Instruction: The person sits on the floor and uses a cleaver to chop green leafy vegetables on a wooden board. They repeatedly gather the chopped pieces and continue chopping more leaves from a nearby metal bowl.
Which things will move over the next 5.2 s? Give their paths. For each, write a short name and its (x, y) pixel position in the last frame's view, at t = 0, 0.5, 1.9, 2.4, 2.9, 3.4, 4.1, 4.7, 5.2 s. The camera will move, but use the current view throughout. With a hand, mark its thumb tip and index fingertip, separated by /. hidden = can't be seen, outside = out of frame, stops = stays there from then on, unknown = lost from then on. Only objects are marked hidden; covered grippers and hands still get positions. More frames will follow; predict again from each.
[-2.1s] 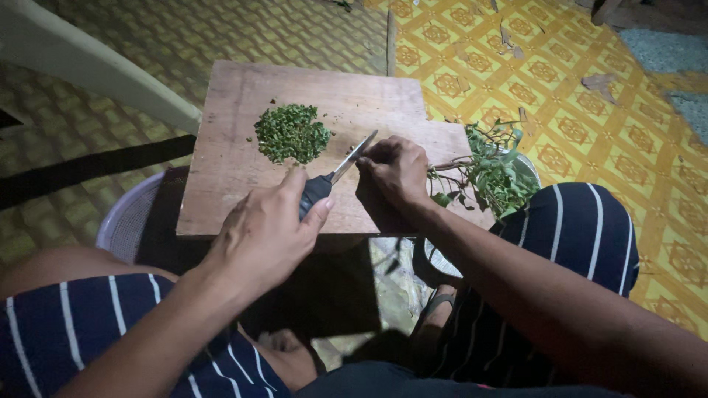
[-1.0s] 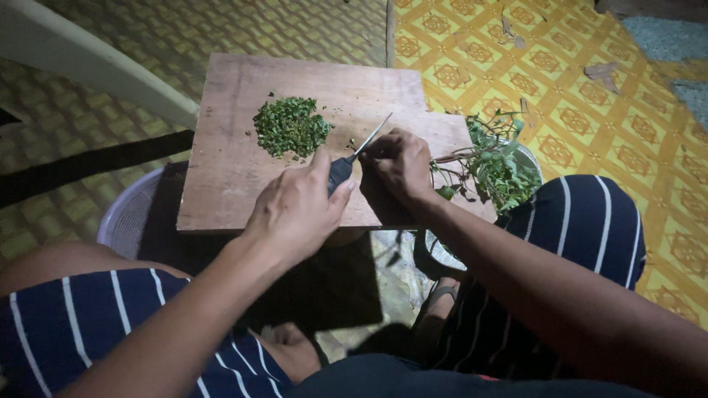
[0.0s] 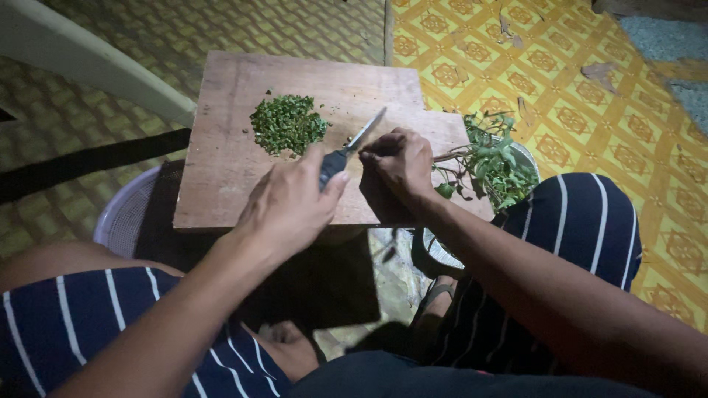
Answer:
black-handled kitchen knife: (348, 150) (352, 162) (316, 150) (333, 160) (336, 155) (345, 150) (338, 167) (340, 160) (346, 151)
left hand: (342, 180)/(324, 175) (345, 190)/(322, 175) (307, 175)/(287, 169) (324, 189)/(299, 178) (327, 185)/(304, 181) (340, 176)/(316, 172) (326, 199)/(303, 193) (331, 188)/(305, 186) (341, 176)/(318, 178)
right hand: (367, 156)/(374, 148) (365, 156)/(372, 148) (358, 154)/(360, 147) (356, 149)/(362, 139) (354, 150)/(361, 143) (359, 156)/(361, 147) (360, 155)/(364, 144) stops

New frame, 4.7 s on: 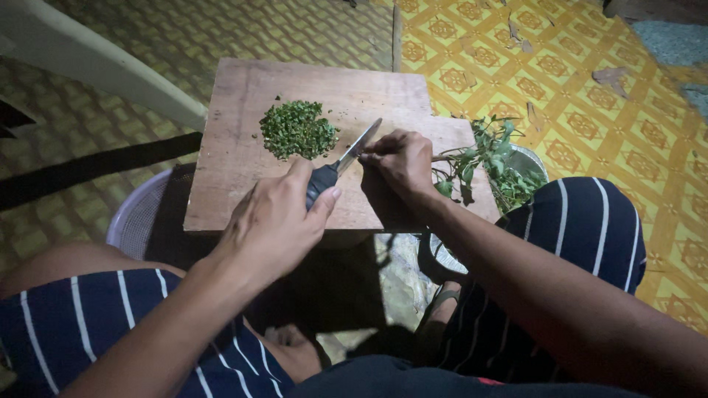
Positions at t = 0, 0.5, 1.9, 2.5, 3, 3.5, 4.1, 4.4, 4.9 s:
black-handled kitchen knife: (342, 163) (348, 154) (334, 161) (347, 163) (343, 170) (337, 153) (327, 160) (338, 153) (334, 146)
left hand: (333, 191)/(307, 188) (342, 179)/(320, 180) (324, 185)/(301, 183) (343, 189)/(319, 172) (331, 201)/(308, 194) (324, 178)/(307, 181) (317, 188)/(294, 178) (331, 181)/(307, 179) (328, 168)/(304, 168)
right hand: (364, 156)/(371, 145) (364, 157)/(370, 146) (376, 160)/(366, 150) (379, 162)/(376, 145) (367, 157)/(374, 145) (380, 160)/(376, 147) (356, 148)/(361, 142) (366, 152)/(361, 142) (367, 141)/(361, 140)

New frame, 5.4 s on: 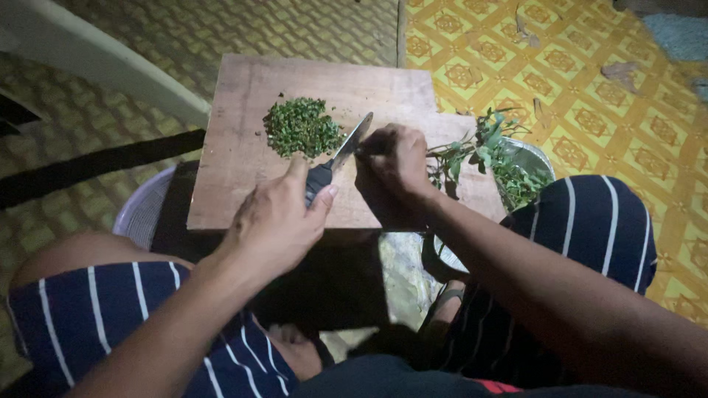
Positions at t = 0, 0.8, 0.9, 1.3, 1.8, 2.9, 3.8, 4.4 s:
black-handled kitchen knife: (337, 159) (335, 149) (330, 147) (329, 164) (339, 152) (332, 154) (326, 172) (331, 168)
left hand: (329, 193)/(304, 181) (326, 170)/(302, 168) (321, 170)/(297, 170) (319, 191)/(297, 182) (338, 170)/(313, 166) (326, 177)/(300, 174) (319, 195)/(294, 187) (321, 200)/(294, 177)

